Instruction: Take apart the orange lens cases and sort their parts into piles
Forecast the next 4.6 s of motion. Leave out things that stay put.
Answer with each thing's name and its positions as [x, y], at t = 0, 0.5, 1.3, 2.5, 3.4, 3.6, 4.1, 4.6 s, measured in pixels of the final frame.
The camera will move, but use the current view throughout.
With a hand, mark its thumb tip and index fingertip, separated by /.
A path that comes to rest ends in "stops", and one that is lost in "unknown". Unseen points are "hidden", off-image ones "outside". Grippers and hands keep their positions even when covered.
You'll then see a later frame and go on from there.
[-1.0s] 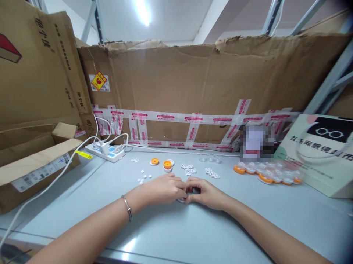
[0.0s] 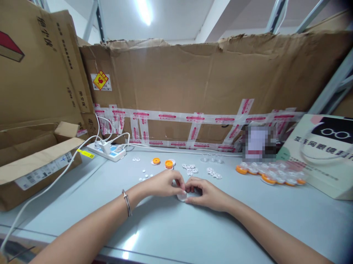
white round lid: [182, 195] [182, 194] [184, 197] hidden [183, 193] [184, 192] [188, 182] [157, 158]
left hand: [181, 192]/[183, 190] [147, 175]/[148, 178] [183, 193]/[178, 195] [182, 192]/[180, 194] [125, 171]/[126, 175] [124, 171]/[125, 175] [181, 187]/[187, 186] [153, 159]/[154, 162]
right hand: [186, 201]/[182, 195] [187, 201]/[182, 193] [185, 200]/[184, 195] [186, 198]/[184, 194] [187, 198]/[184, 192] [187, 197]/[185, 190] [188, 187]/[187, 182] [190, 179]/[186, 174]

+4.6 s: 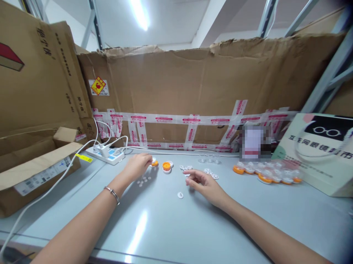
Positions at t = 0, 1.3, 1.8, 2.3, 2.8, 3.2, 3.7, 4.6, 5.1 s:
orange lens case cap: [238, 170] [238, 170] [237, 171] [236, 173] [234, 184] [189, 197] [186, 195] [182, 191] [183, 194]
orange round lid: hidden hidden hidden hidden [234, 188] [189, 202] hidden hidden [185, 199]
clear plastic cup: [240, 165] [240, 165] [239, 168] [238, 172] [237, 175] [190, 189] [188, 189] [187, 188] [225, 162]
white ring gear: [180, 195] [132, 159] hidden hidden hidden hidden hidden hidden hidden
left hand: [150, 161]/[151, 164] [129, 159]/[134, 158] [128, 160]/[131, 157] [137, 153]/[137, 155] [148, 155]/[149, 157] [190, 212]/[184, 195] [188, 202]/[183, 196] [187, 200]/[181, 195] [189, 204]/[185, 195]
right hand: [186, 180]/[183, 175] [190, 175]/[187, 174] [220, 161]/[217, 156] [238, 168]/[238, 168] [233, 176]/[232, 174] [187, 191]/[190, 188] [180, 191]/[185, 191] [183, 190]/[180, 188] [222, 163]/[225, 160]

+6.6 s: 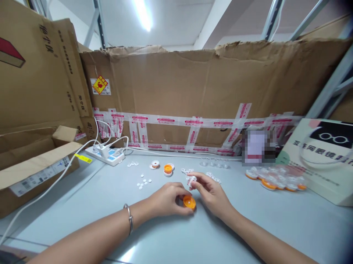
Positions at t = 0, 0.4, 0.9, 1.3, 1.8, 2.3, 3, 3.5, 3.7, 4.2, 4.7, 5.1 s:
white lens basket stem: [192, 182] [188, 185] [187, 186] [189, 189] [188, 184] [203, 169] [186, 180] [186, 183] stops
white lens basket flap: [191, 180] [188, 183] [186, 186] [188, 188] [185, 182] [179, 171] hidden hidden hidden hidden hidden hidden
white lens basket flap: hidden hidden hidden hidden hidden [202, 168] [186, 180] [186, 183] [186, 184] [187, 183] stops
left hand: [193, 215]/[195, 202] [190, 185]/[196, 183] [186, 187]/[190, 188] [187, 190]/[186, 193] [187, 186]/[188, 184] [179, 173]/[183, 170] [185, 180]/[188, 181] [185, 183]/[188, 183] [186, 185]/[188, 185] [185, 184]/[187, 187] [185, 183]/[188, 180] [183, 182]/[186, 179]
right hand: [192, 182]/[187, 176] [189, 185]/[194, 181] [187, 183]/[184, 188] [186, 186]/[185, 189] [187, 181]/[186, 184] [202, 167]/[201, 167] [187, 180]/[183, 179] [187, 179]/[182, 181] [187, 179]/[182, 184] [188, 180]/[182, 182] [188, 180]/[186, 186] [187, 181]/[187, 184]

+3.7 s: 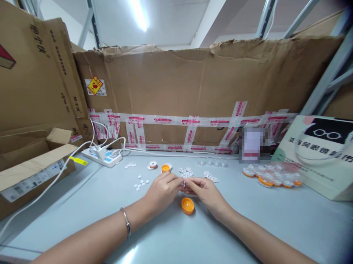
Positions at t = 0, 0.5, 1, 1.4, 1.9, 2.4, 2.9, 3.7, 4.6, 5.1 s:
orange lens case cap: [188, 205] [188, 205] [188, 205] [188, 205] [188, 205] [188, 205] [188, 205] [188, 205] [189, 197] [190, 185]
orange round lid: [188, 211] [188, 211] [188, 211] [188, 211] [188, 211] [188, 211] [188, 211] [188, 211] [185, 204] [186, 203]
white lens basket stem: [184, 184] [185, 183] [185, 183] [185, 184] [186, 183] [193, 171] [182, 183] [211, 171] hidden hidden
white lens basket flap: [183, 184] [184, 183] [184, 180] [183, 181] [183, 180] [180, 177] [175, 183] hidden hidden hidden
left hand: [183, 185]/[185, 186] [181, 184]/[184, 187] [182, 183]/[185, 180] [180, 182]/[183, 179] [182, 182]/[183, 178] [180, 179]/[182, 177] [182, 186]/[185, 182] [185, 196]/[185, 187] [185, 211]/[184, 198] [184, 194]/[189, 186]
right hand: [183, 179]/[179, 184] [185, 180]/[179, 182] [184, 181]/[183, 186] [184, 181]/[184, 184] [185, 183]/[187, 186] [192, 172]/[192, 171] [182, 181]/[181, 181] [208, 171]/[212, 172] [188, 204]/[187, 198] [188, 196]/[188, 184]

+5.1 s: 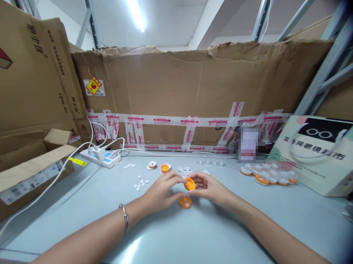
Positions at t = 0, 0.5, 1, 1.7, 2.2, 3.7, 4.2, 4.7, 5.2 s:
orange lens case cap: [190, 184] [185, 182] [166, 161] [165, 162] [168, 163] stops
orange round lid: [185, 202] [185, 202] [185, 202] [185, 202] [185, 202] [185, 210] [184, 207] [186, 206] [184, 200]
left hand: [184, 193]/[189, 185] [182, 183]/[182, 186] [166, 164]/[164, 166] [163, 164]/[165, 166] [165, 163]/[168, 164] [185, 206]/[192, 210] [184, 202]/[190, 209] [187, 204]/[185, 205] [146, 177]/[144, 184]
right hand: [188, 194]/[187, 183] [188, 188]/[183, 178] [191, 176]/[187, 175] [188, 177]/[186, 180] [191, 178]/[188, 181] [189, 214]/[189, 208] [189, 209]/[186, 207] [187, 207]/[185, 205] [187, 205]/[182, 200]

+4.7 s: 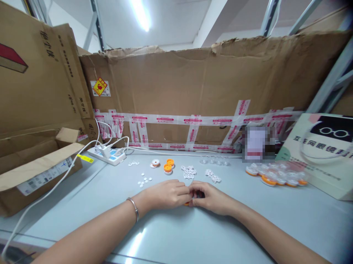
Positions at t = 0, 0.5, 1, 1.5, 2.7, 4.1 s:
orange round lid: [188, 203] [186, 198] stops
left hand: [188, 201]/[186, 202] [149, 175]/[147, 181] [183, 195]/[185, 196] [183, 196]/[180, 198] [138, 167]/[141, 170] [185, 198]/[186, 198]

